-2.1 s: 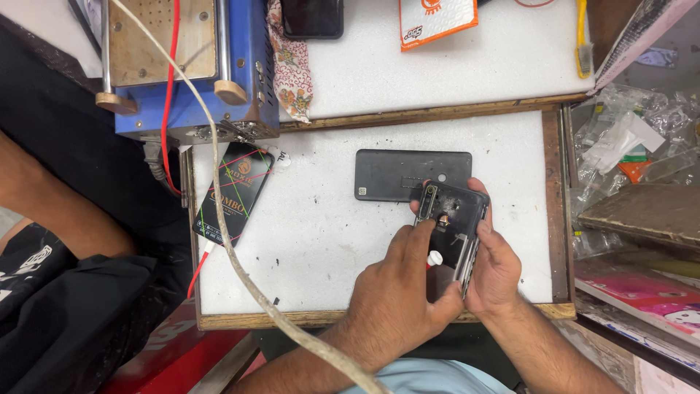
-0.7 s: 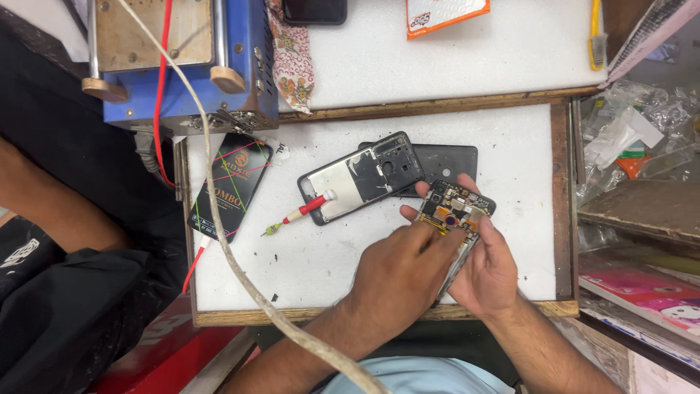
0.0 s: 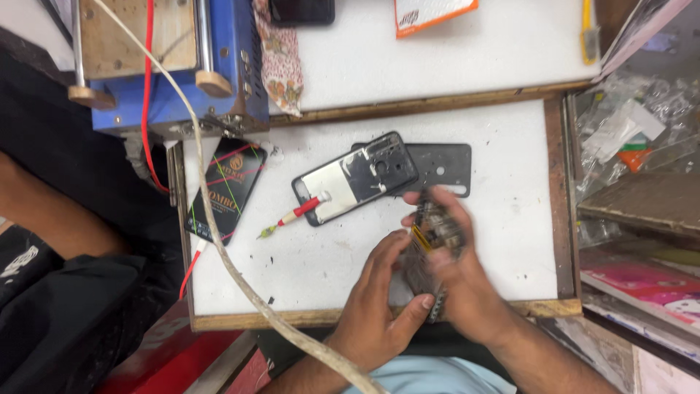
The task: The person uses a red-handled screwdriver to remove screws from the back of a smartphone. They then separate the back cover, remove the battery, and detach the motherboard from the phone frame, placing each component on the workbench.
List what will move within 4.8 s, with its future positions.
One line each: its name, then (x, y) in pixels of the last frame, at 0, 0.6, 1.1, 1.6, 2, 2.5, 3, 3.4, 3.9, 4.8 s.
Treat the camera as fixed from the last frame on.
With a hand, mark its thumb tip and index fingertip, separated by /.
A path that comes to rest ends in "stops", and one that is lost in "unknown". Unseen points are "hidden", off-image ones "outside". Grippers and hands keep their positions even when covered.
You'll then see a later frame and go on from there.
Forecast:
smartphone display chassis: (434, 250) (488, 225) (484, 235) (453, 225) (443, 237) stops
black inner frame with silver panel: (354, 178) (354, 178) (357, 162) (344, 157) (344, 157) (344, 157) (344, 157) (344, 157) (344, 157) (316, 175)
white and yellow phone battery: (417, 263) (400, 215) (400, 198) stops
red-handled screwdriver: (292, 216) (292, 216) (283, 222) (310, 239) (310, 239) (330, 250) (304, 242) stops
phone motherboard: (440, 224) (513, 184) (505, 199) (480, 196) (481, 225) stops
small black plastic speaker cover: hidden (452, 277) (449, 283) (413, 266) (391, 256) (396, 258) (393, 261) (396, 257) hidden hidden
black ribbon flex cable: hidden (491, 242) (484, 254) (452, 241) (441, 250) stops
purple fingerprint sensor with orange flex: (475, 207) (504, 195) (496, 210) (472, 206) (473, 228) stops
left hand: (424, 296)/(399, 236) (379, 238)/(386, 211) (375, 226)/(369, 178) (401, 279)/(390, 240) (395, 289)/(394, 236) (333, 264)/(321, 238) (382, 280)/(400, 268) (392, 281)/(408, 271) (354, 173)/(361, 150) (281, 173)/(276, 160)
right hand: (438, 245)/(441, 184) (535, 184)/(511, 142) (524, 204)/(490, 181) (506, 212)/(502, 182) (510, 226)/(512, 214) (405, 297)/(415, 266) (416, 292)/(425, 259) (419, 291)/(428, 262) (454, 278)/(452, 270) (507, 247)/(504, 236)

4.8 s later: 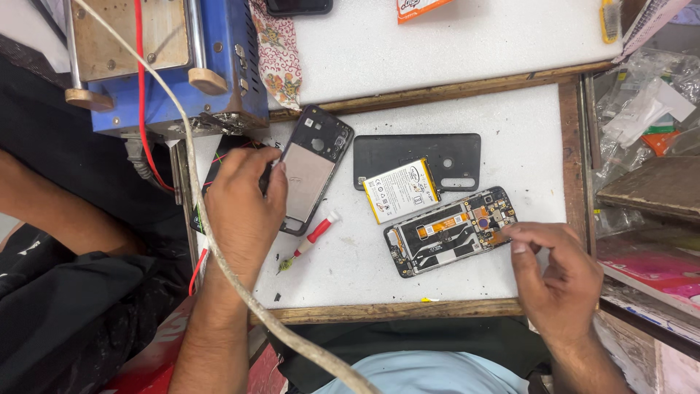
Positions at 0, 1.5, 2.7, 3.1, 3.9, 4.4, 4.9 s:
white and yellow phone battery: (400, 190) (321, 173) (314, 173) stops
small charging circuit board: (401, 258) (401, 258) (401, 258) (409, 273) (409, 276) (410, 282) (372, 244)
left hand: (280, 168)/(274, 154) (296, 177)/(293, 154) (387, 269)/(398, 256) (394, 273)/(401, 260) (403, 281)/(408, 266) (400, 286)/(403, 274) (359, 262)/(376, 247)
right hand: (517, 242)/(514, 231) (503, 228)/(503, 207) (477, 257)/(471, 240) (428, 291)/(421, 271) (421, 285)/(422, 273) (424, 287)/(421, 271) (428, 289)/(423, 280)

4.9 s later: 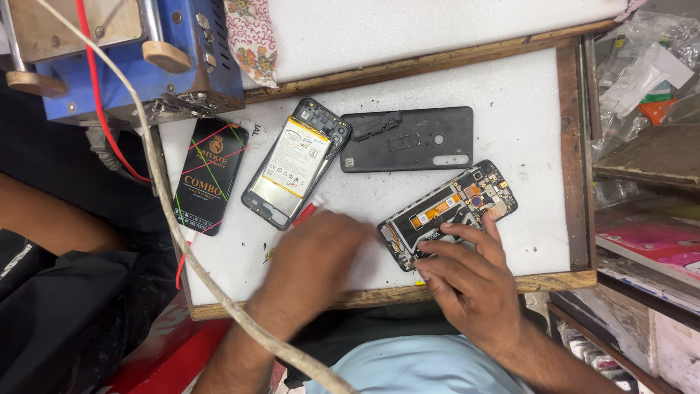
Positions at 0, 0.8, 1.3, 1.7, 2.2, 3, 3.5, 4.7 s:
small charging circuit board: (363, 229) (298, 173) stops
black ribbon flex cable: (451, 225) (451, 225) (426, 207) (407, 193) (384, 177) (387, 160) stops
left hand: (352, 248)/(369, 232) (424, 237)/(444, 217) (467, 226)/(472, 215) (475, 218)/(485, 208) (383, 134)/(404, 126) (462, 200)/(467, 191) (402, 201)/(415, 179) (466, 211)/(473, 198)
right hand: (426, 273)/(421, 264) (510, 224)/(510, 204) (519, 220)/(515, 205) (527, 218)/(519, 201) (516, 217)/(516, 202) (518, 216)/(512, 202) (503, 225)/(509, 203) (515, 225)/(522, 200)

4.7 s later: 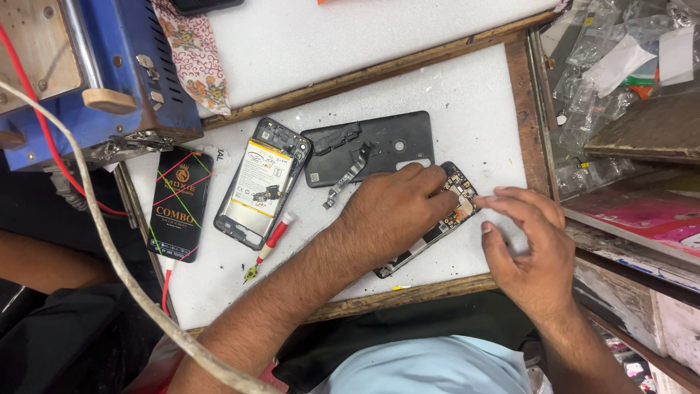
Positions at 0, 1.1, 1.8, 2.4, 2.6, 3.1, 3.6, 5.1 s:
phone motherboard: (455, 193) (455, 193) (455, 193) (440, 200) (444, 200) (447, 204) (406, 194) (338, 155)
left hand: (437, 216)/(442, 203) (446, 234)/(448, 221) (373, 225)/(374, 193) (394, 287)/(381, 247) (395, 286)/(378, 245) (427, 206)/(427, 177) (390, 182)/(395, 170) (348, 209)/(338, 180)
right hand: (489, 225)/(491, 200) (504, 220)/(501, 194) (463, 230)/(480, 186) (445, 226)/(452, 175) (447, 226)/(460, 173) (460, 220)/(487, 184) (458, 174)/(443, 141) (484, 207)/(479, 187)

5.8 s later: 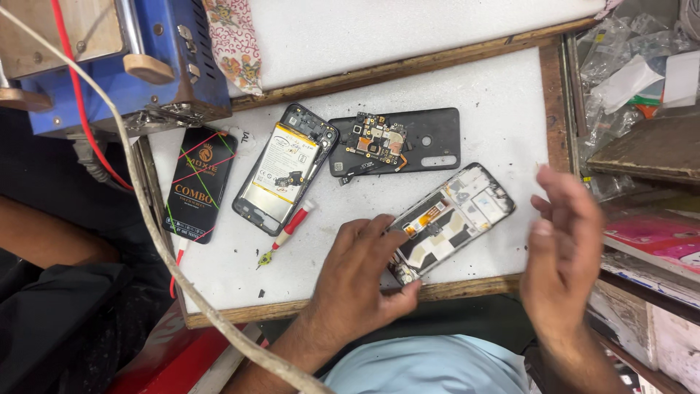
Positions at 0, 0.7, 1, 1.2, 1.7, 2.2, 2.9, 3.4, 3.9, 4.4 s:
smartphone display chassis: (446, 224) (451, 234) (441, 252) (453, 243) (420, 239) (434, 239) (427, 236) (441, 246) (477, 245) (470, 242)
left hand: (414, 284)/(404, 230) (455, 317)/(472, 301) (404, 245)/(405, 220) (454, 308)/(427, 237) (383, 289)/(404, 245) (407, 295)/(420, 250) (376, 244)/(423, 238) (392, 261)/(440, 254) (363, 250)/(362, 223) (232, 179)/(231, 159)
right hand: (532, 223)/(557, 181) (500, 227)/(431, 206) (484, 236)/(429, 227) (484, 250)/(445, 201) (453, 256)/(470, 199) (452, 256)/(473, 204) (460, 216)/(470, 167) (455, 207)/(487, 155) (515, 237)/(520, 226) (495, 227)/(514, 218)

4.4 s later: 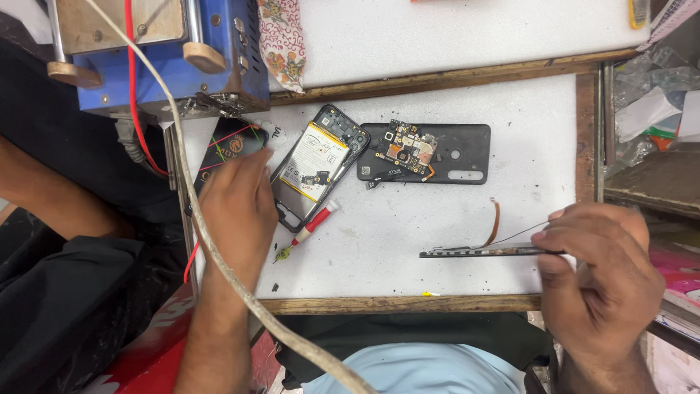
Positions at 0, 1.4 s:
smartphone display chassis: (494, 253) (479, 231)
left hand: (264, 167)/(266, 149) (449, 245)/(452, 231)
right hand: (522, 240)/(541, 234) (491, 234)/(504, 207)

